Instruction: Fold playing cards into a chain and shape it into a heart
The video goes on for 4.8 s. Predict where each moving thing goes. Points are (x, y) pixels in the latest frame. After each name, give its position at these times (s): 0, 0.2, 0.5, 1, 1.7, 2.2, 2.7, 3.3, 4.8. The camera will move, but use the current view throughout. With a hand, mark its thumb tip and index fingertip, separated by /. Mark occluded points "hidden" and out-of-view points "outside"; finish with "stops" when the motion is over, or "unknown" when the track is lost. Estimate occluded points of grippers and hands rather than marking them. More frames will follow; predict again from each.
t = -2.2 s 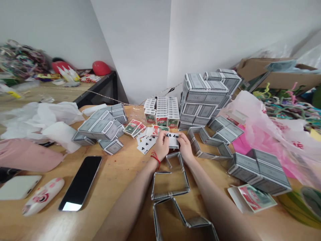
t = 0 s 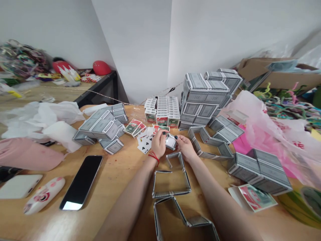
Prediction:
left hand: (165, 135)/(170, 134) (172, 137)/(173, 137) (172, 136)/(172, 136) (170, 135)/(172, 135) (169, 134)/(172, 135) (169, 135)/(172, 135) (170, 136)/(174, 135) (167, 134)/(170, 135) (168, 140)/(172, 135)

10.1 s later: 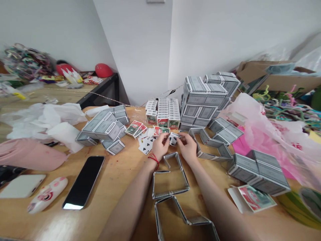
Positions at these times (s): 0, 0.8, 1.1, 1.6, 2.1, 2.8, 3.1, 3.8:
left hand: (170, 140)/(170, 134) (168, 138)/(169, 133) (167, 135)/(172, 136) (171, 139)/(178, 142) (167, 137)/(172, 135) (174, 143)/(170, 130) stops
right hand: (178, 139)/(179, 135) (177, 139)/(175, 137) (179, 137)/(178, 137) (181, 137)/(178, 137) (188, 137)/(187, 134) (178, 138)/(178, 136) (179, 137)/(178, 138) (180, 136)/(180, 137)

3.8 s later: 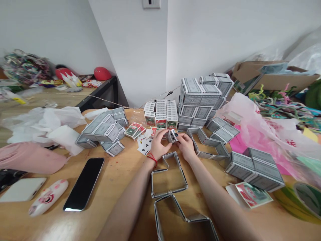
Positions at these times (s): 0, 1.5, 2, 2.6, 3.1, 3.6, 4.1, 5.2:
left hand: (171, 143)/(170, 131) (171, 143)/(170, 131) (171, 143)/(170, 132) (171, 144)/(172, 132) (173, 145)/(174, 134) (171, 141)/(171, 131) (166, 137)/(163, 127) (175, 145)/(173, 131)
right hand: (178, 136)/(178, 137) (176, 138)/(178, 138) (175, 139)/(177, 136) (173, 141)/(173, 135) (174, 141)/(176, 133) (171, 145)/(177, 131) (175, 139)/(177, 130) (177, 140)/(175, 130)

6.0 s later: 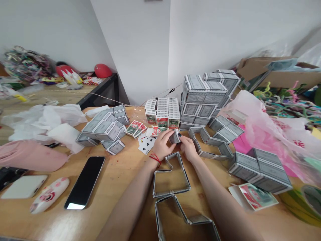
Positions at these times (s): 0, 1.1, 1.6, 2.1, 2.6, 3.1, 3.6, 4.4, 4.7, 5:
folded playing cards: (175, 137) (176, 138) (174, 137) (174, 137) (171, 139) (174, 142) (172, 142) (173, 140) (167, 135) (165, 134)
left hand: (175, 144)/(175, 131) (174, 143)/(178, 133) (171, 141)/(175, 131) (173, 141)/(176, 131) (171, 135)/(169, 138) (173, 137)/(173, 140) (170, 133)/(168, 142) (170, 135)/(170, 144) (165, 132)/(165, 139) (162, 131)/(162, 136)
right hand: (179, 136)/(175, 140) (179, 137)/(175, 138) (178, 137)/(175, 138) (176, 139)/(174, 136) (171, 144)/(172, 140) (176, 136)/(176, 140) (177, 136)/(174, 140) (174, 138)/(174, 138) (178, 141)/(174, 139) (175, 155)/(168, 151)

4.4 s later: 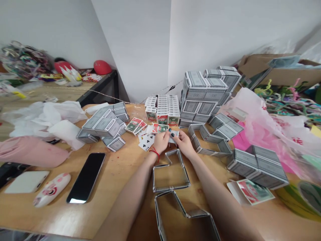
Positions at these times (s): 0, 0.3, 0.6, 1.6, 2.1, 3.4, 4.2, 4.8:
folded playing cards: (173, 137) (167, 132) (165, 131) (164, 132) (162, 133) (169, 133) (162, 133) (163, 133)
chain of folded cards: (171, 172) (171, 172) (171, 172) (167, 165) (167, 164) (168, 162) (165, 158) (165, 158)
left hand: (170, 132)/(169, 141) (164, 129)/(165, 136) (161, 128)/(162, 133) (162, 131)/(160, 136) (158, 132)/(158, 134) (165, 134)/(165, 132) (160, 133)/(157, 134) (162, 133)/(159, 134)
right hand: (174, 135)/(173, 135) (178, 138)/(174, 136) (174, 151)/(167, 147) (179, 134)/(176, 130) (180, 132)/(177, 131) stops

